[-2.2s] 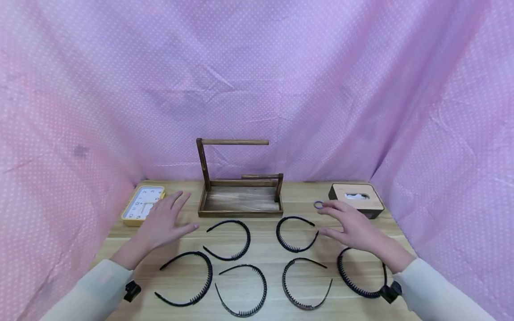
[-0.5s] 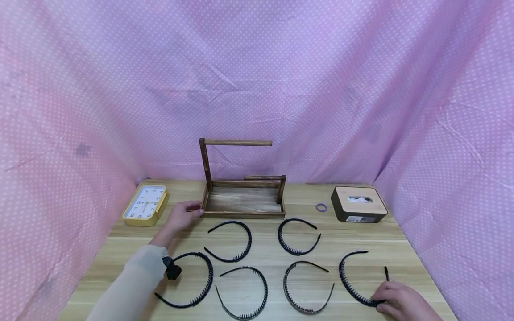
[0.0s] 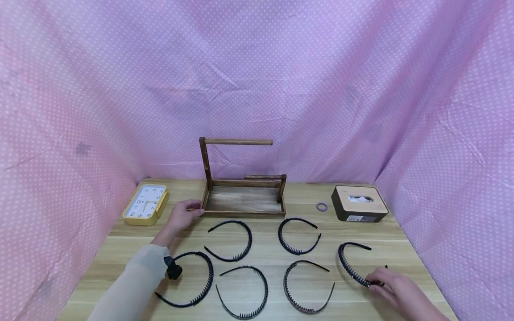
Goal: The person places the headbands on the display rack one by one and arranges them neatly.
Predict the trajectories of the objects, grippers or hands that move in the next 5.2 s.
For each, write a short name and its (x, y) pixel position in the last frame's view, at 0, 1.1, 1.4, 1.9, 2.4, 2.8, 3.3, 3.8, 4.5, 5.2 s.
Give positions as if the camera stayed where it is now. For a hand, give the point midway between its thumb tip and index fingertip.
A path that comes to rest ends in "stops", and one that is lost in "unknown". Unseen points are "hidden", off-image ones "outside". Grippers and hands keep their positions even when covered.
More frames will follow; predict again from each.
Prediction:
black toothed headband: (345, 263) (315, 159) (293, 140) (265, 133) (230, 138) (215, 139) (209, 143) stops
right hand: (370, 290) (320, 181) (295, 161) (262, 149) (228, 151) (211, 152) (203, 155) (203, 155) (217, 150) (277, 200)

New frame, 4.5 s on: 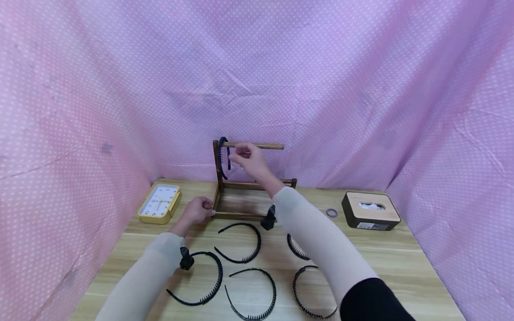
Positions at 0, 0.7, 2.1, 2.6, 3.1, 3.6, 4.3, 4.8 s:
black toothed headband: (290, 244) (290, 244) (290, 240) (290, 240) (292, 235) (302, 223) (310, 175) (297, 145)
right hand: (230, 152) (288, 203) (298, 254) (297, 258) (299, 255) (307, 243) (313, 191) (297, 157)

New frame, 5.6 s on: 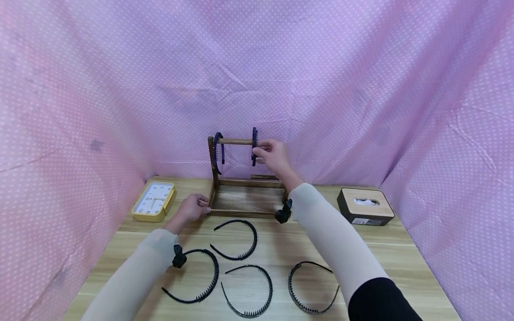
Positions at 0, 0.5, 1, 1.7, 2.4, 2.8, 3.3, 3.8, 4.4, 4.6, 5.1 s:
black toothed headband: (255, 138) (236, 144) (228, 145) stops
right hand: (252, 147) (233, 153) (224, 153) (223, 152) (228, 151) (251, 165) (285, 221) (302, 273) (303, 298) (303, 302) (299, 306)

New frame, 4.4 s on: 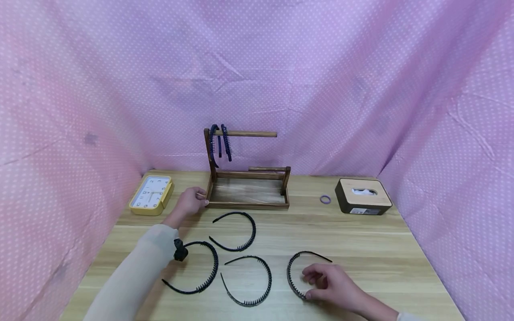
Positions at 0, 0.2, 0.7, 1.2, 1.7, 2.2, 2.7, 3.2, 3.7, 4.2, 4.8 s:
brownish decorated toothed headband: (289, 277) (289, 277) (289, 277) (289, 272) (289, 266) (302, 236) (317, 204) (317, 161) (297, 133) (274, 125) (247, 133)
right hand: (303, 290) (302, 293) (298, 297) (297, 297) (298, 292) (306, 260) (319, 222) (316, 176) (297, 145) (272, 137) (244, 142)

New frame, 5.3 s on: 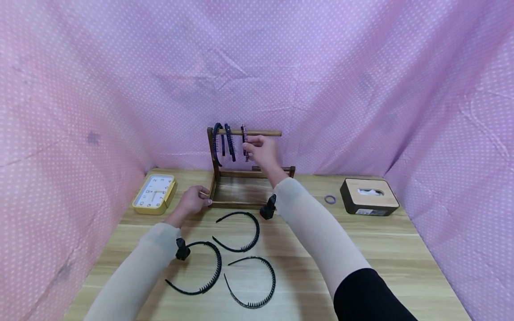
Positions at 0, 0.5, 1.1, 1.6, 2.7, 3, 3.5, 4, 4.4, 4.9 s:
left hand: (207, 198) (206, 199) (206, 199) (206, 200) (206, 200) (206, 200) (203, 200) (202, 236) (204, 271) (207, 288)
right hand: (241, 141) (240, 141) (257, 137) (291, 157) (292, 201) stops

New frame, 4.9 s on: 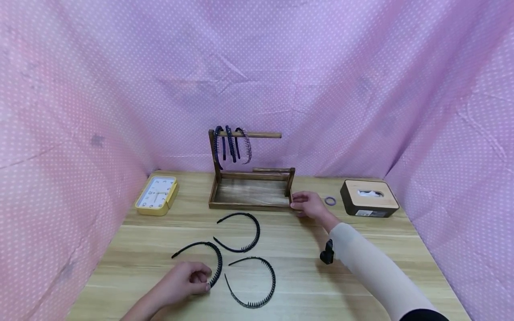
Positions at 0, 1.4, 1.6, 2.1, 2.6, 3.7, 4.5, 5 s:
large black toothed headband: (220, 267) (217, 251) (217, 239) (234, 203) (247, 182) (280, 171) (285, 173) (286, 172)
left hand: (208, 286) (202, 277) (204, 267) (222, 230) (241, 204) (277, 186) (285, 185) (286, 185)

